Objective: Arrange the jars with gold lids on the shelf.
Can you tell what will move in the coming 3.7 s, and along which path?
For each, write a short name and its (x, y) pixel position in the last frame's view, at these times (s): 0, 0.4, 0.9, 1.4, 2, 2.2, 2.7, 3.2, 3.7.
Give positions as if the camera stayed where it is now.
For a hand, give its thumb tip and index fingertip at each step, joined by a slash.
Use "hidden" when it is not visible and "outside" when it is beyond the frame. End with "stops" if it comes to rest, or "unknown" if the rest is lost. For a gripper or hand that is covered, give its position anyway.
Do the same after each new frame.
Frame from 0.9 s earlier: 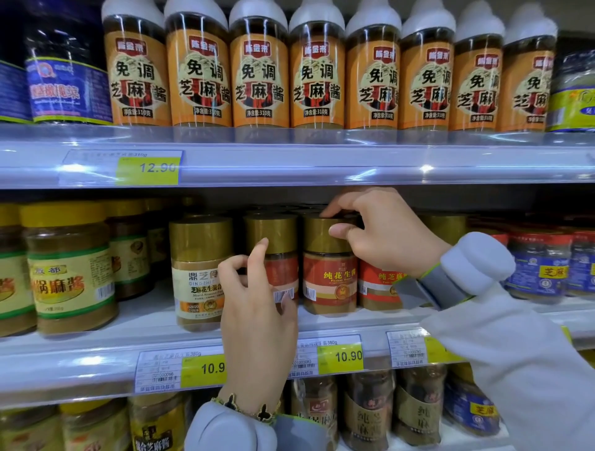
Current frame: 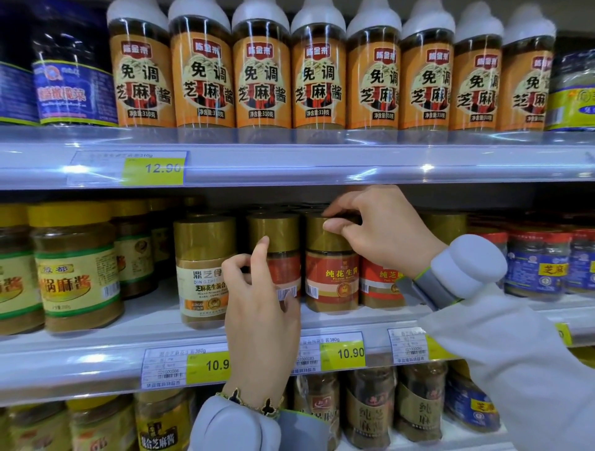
left hand: (291, 297)/(268, 238) (291, 294)/(265, 237) (281, 303)/(254, 256) (283, 307)/(255, 264) (282, 307)/(255, 269) (281, 305)/(259, 271) (235, 289)/(179, 248) (235, 283)/(176, 242) (239, 291)/(179, 246)
right hand: (322, 217)/(317, 210) (318, 217)/(317, 208) (276, 227)/(269, 204) (279, 223)/(271, 206) (271, 224)/(269, 204) (268, 225)/(269, 204) (272, 226)/(269, 205) stops

